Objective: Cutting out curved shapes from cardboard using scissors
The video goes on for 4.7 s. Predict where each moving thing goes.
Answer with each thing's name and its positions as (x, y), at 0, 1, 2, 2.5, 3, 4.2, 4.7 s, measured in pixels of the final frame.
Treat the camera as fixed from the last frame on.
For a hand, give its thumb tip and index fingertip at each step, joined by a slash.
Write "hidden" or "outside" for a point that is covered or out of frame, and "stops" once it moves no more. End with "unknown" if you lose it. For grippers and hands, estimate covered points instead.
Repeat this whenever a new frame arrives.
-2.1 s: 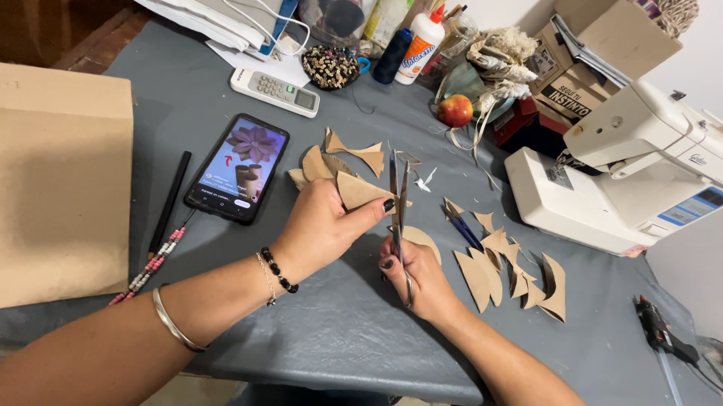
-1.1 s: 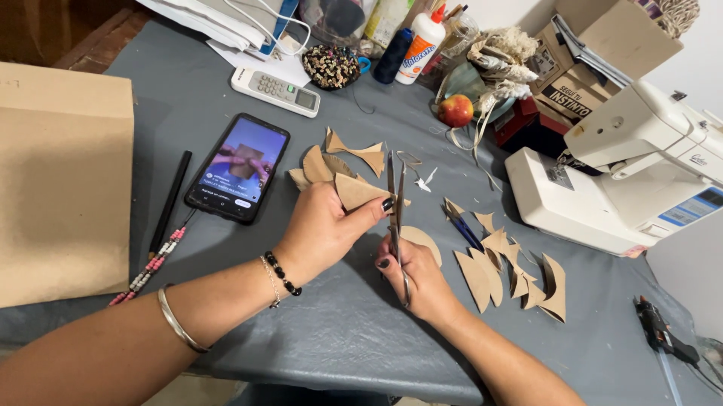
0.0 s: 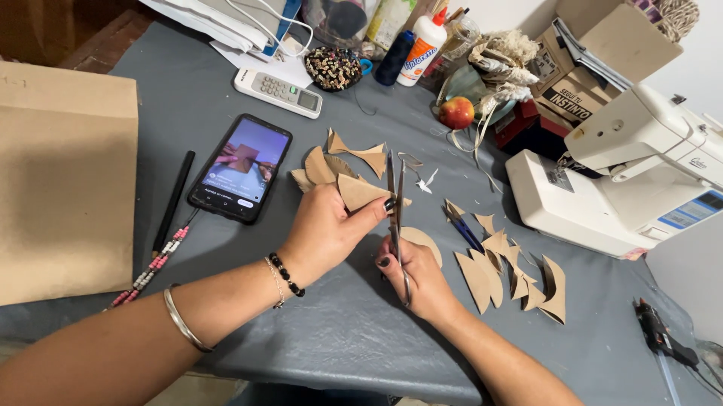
left hand: (385, 204)/(385, 206) (394, 210)/(393, 210) (399, 206)/(401, 212) (391, 211)/(388, 215) (399, 204)/(396, 215) (396, 206)/(394, 214) (402, 203)/(400, 209)
right hand: (380, 253)/(383, 264) (395, 260)/(388, 264) (401, 262)/(388, 267) (390, 256)/(390, 266) (398, 262)/(388, 265) (387, 257)/(382, 267) (381, 254)/(384, 267)

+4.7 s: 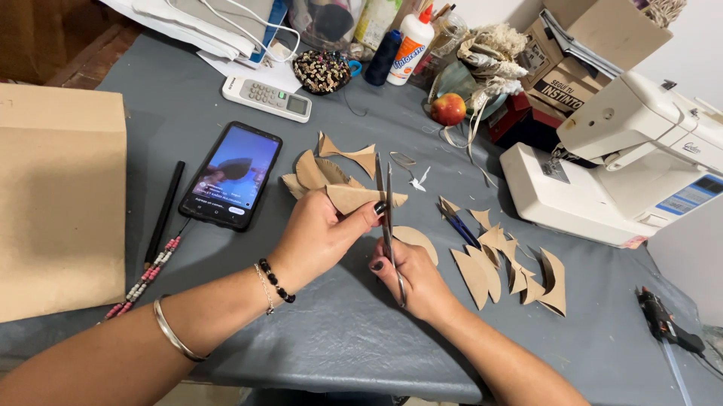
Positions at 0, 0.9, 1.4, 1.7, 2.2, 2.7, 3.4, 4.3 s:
folded cardboard leaf shape: (359, 200) (366, 201) (364, 195) (366, 199) (368, 197) (372, 197) stops
left hand: (390, 203)/(388, 209) (395, 210)/(391, 216) (386, 206)/(381, 210) (386, 207)/(378, 216) (389, 206)/(384, 212) (380, 210)/(381, 210) (379, 208)/(379, 219) (377, 212)/(377, 223)
right hand: (374, 255)/(378, 267) (382, 258)/(384, 268) (382, 251)/(383, 266) (384, 257)/(382, 267) (378, 254)/(382, 268) (383, 253)/(388, 265) (381, 257)/(383, 266) (387, 261)/(388, 271)

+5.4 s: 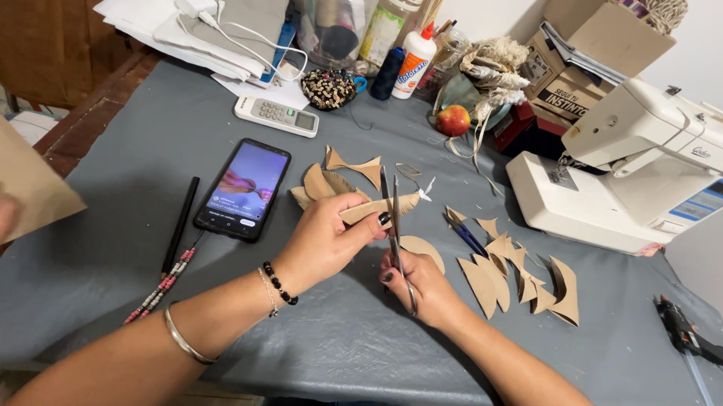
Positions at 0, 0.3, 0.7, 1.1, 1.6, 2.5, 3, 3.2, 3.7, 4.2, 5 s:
right hand: (383, 268)/(389, 280) (388, 275)/(388, 281) (382, 270)/(388, 282) (385, 265)/(392, 278) (401, 273)/(396, 281) (395, 281)/(387, 280) (385, 271)/(389, 278) (384, 270)/(390, 281) (380, 273)/(388, 280) (382, 265)/(391, 275) (382, 276)/(390, 282)

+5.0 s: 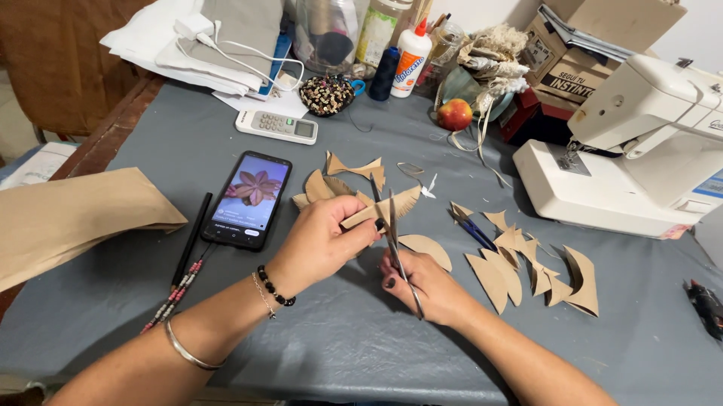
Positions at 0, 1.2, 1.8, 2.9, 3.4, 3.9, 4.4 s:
metal scissors: (391, 240) (391, 233) (411, 197) (415, 215) (414, 236) (411, 233) (414, 229)
folded cardboard leaf shape: (383, 210) (381, 200) (403, 166) (404, 185) (408, 193) stops
left hand: (378, 225)/(372, 237) (373, 223)/(363, 235) (390, 180)/(380, 195) (393, 198)/(391, 203) (400, 208)/(395, 214) (396, 211)/(391, 218) (393, 210)/(391, 218)
right hand: (382, 275)/(392, 280) (382, 266)/(388, 277) (407, 232)/(411, 258) (410, 250)/(411, 260) (412, 271)/(405, 275) (407, 267)/(408, 270) (402, 261)/(408, 270)

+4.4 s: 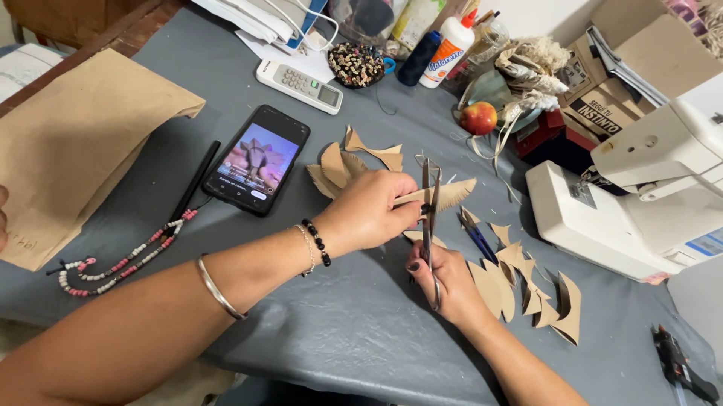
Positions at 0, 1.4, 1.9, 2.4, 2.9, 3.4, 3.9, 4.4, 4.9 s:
right hand: (410, 259)/(412, 268) (429, 260)/(417, 269) (417, 259)/(413, 269) (426, 262)/(412, 268) (419, 258)/(415, 270) (414, 255)/(413, 263) (419, 257)/(412, 263) (424, 260)/(413, 265) (413, 254)/(413, 265)

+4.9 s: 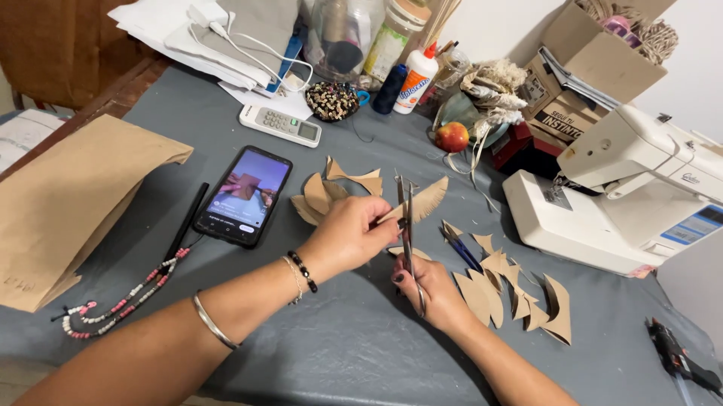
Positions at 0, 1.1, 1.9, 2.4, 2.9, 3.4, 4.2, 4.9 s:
folded cardboard leaf shape: (417, 205) (418, 203) (421, 207) (415, 202) (419, 203) (423, 204) (429, 207) (432, 208)
right hand: (396, 271)/(399, 281) (401, 277)/(402, 286) (410, 280)/(408, 290) (393, 261)/(395, 272) (406, 276)/(401, 289) (395, 272)/(398, 284) (401, 272)/(398, 279) (401, 275)/(400, 283)

